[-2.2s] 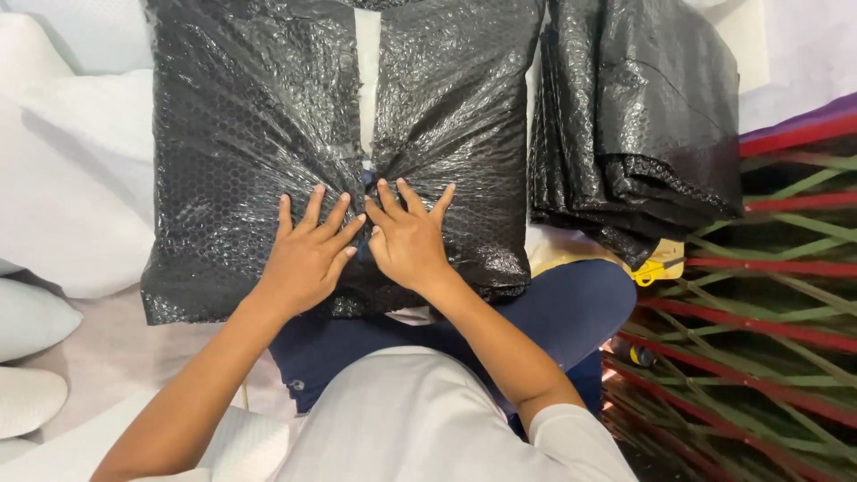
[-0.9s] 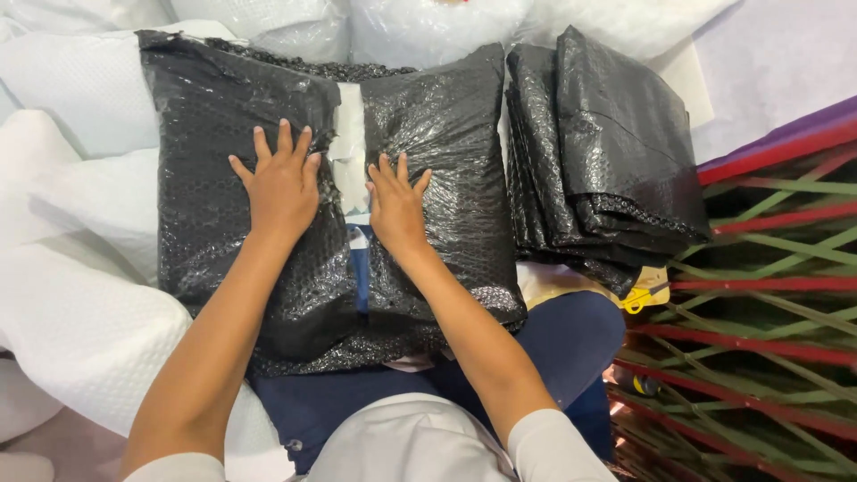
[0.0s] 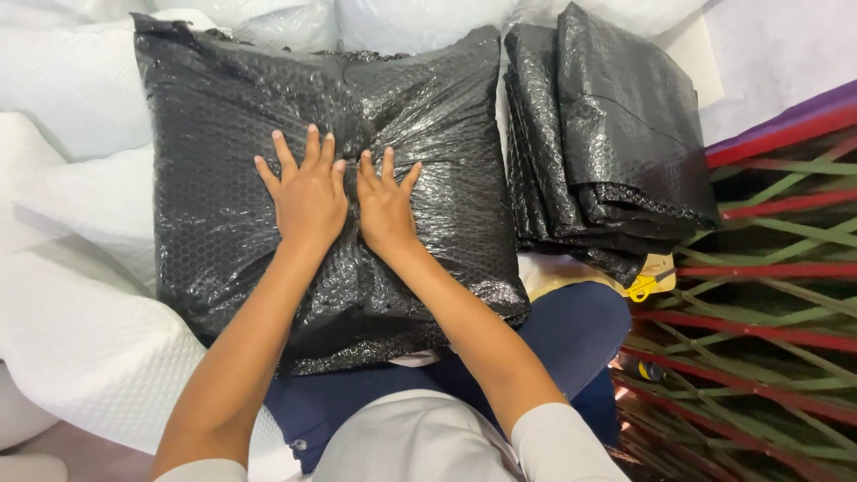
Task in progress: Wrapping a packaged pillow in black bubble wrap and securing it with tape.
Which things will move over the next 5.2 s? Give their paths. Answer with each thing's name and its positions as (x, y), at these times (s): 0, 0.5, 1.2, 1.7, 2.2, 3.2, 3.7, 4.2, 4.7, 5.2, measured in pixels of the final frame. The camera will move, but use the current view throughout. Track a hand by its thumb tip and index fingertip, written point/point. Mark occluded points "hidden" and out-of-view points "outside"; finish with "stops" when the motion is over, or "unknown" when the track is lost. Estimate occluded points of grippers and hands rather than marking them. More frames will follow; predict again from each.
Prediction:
colorful tape dispenser with clear tape: hidden hidden hidden hidden hidden outside (398, 143) (388, 256) (380, 280) (377, 280)
left hand: (339, 159)/(327, 137) (339, 163)/(326, 141) (364, 173)/(326, 142) (370, 176)/(324, 135) (379, 174)/(330, 127) (379, 175)/(324, 120) (344, 161)/(325, 111) (388, 252)/(381, 197) (390, 247)/(393, 219) (387, 241)/(396, 226)
right hand: (359, 192)/(353, 167) (368, 218)/(358, 169) (372, 216)/(368, 176) (384, 222)/(393, 188) (384, 229)/(392, 193) outside (408, 202)/(408, 188) (415, 240)/(427, 194) (394, 241)/(406, 238) (402, 220)/(416, 224)

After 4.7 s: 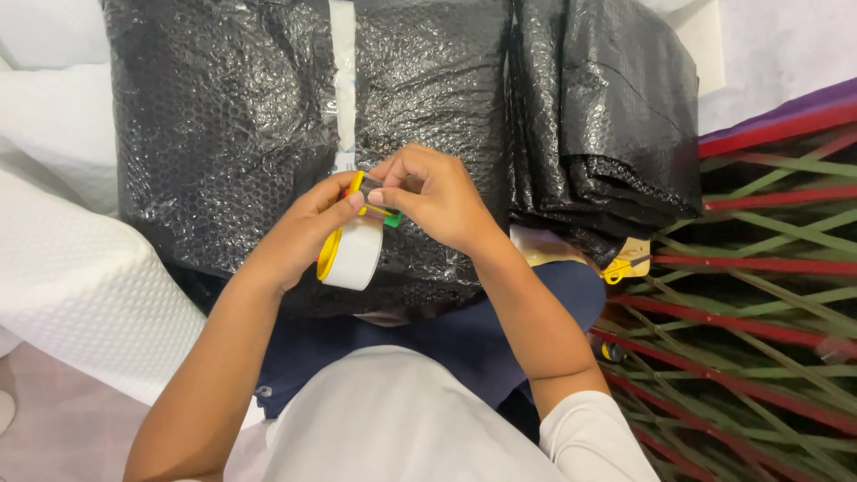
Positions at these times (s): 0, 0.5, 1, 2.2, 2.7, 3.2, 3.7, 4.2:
colorful tape dispenser with clear tape: (356, 234) (353, 235) (361, 224) (345, 219) (309, 211) (365, 106) outside outside
left hand: (370, 199)/(376, 173) (368, 194)/(379, 181) (376, 189)/(382, 173) (373, 181)/(381, 178) (313, 162)/(347, 167) (308, 49)/(355, 45) (305, 121)/(298, 80) (294, 142)/(301, 117)
right hand: (375, 195)/(387, 193) (386, 175)/(399, 181) (393, 168)/(405, 176) (379, 167)/(383, 170) (416, 143)/(417, 146) (399, 144)/(400, 156) outside outside

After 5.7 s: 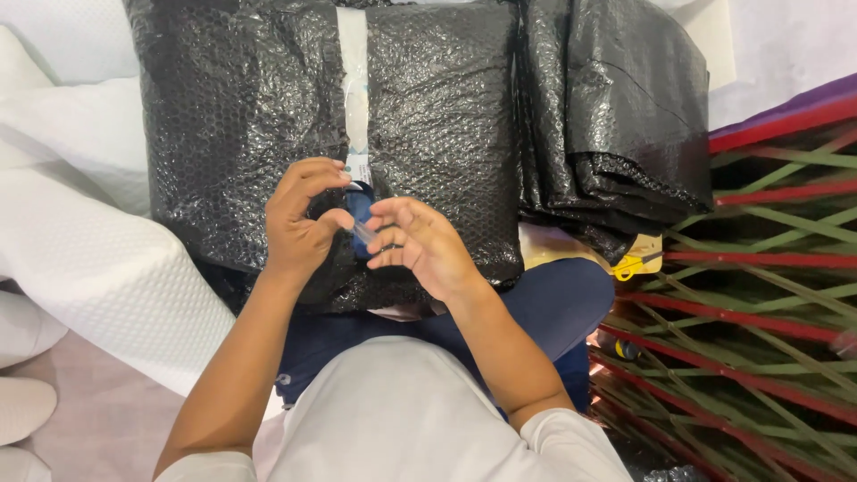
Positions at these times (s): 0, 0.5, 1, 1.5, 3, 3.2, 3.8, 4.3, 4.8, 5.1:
piece of clear tape: (362, 234) (358, 263) (417, 192) (383, 140) (386, 140) (385, 126) (393, 93) stops
left hand: (355, 219)/(349, 181) (357, 253)/(348, 186) (343, 170)/(315, 140) (339, 157)/(336, 152) (357, 171)/(358, 167) (355, 168)/(352, 163) (324, 113)/(325, 92) (356, 112)/(359, 93) stops
right hand: (402, 215)/(373, 210) (367, 247)/(356, 252) (399, 193)/(409, 187) (368, 172)/(389, 149) (386, 153)/(394, 130) (385, 150)/(390, 123) (378, 141)/(391, 113) (382, 138)/(390, 105) (383, 136)/(401, 101) (390, 126)/(408, 101)

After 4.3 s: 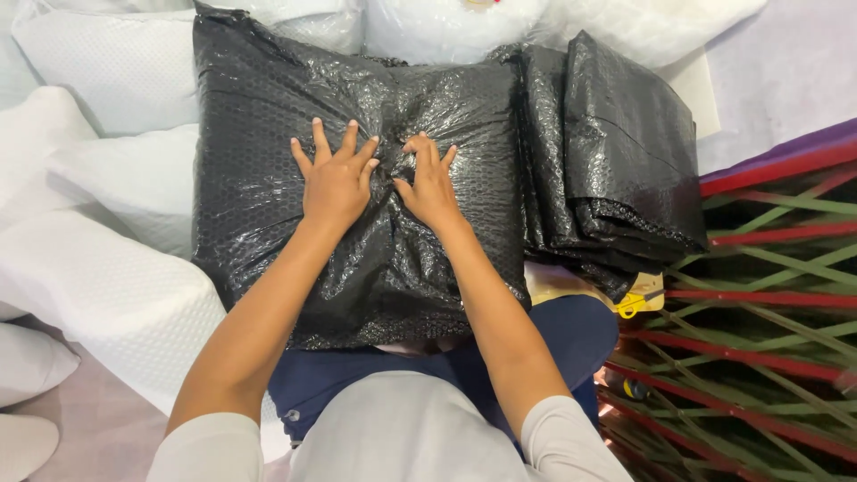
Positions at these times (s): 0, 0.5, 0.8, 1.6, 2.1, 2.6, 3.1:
left hand: (374, 160)/(376, 143) (378, 161)/(376, 141) (376, 158)/(374, 137) (385, 169)/(380, 138) (391, 173)/(386, 147) (398, 179)/(389, 144) (399, 181)/(388, 143)
right hand: (395, 182)/(404, 153) (396, 180)/(414, 149) (403, 171)/(421, 150) (401, 176)/(418, 149) (410, 171)/(419, 147) (407, 173)/(412, 151) (410, 160)/(410, 162)

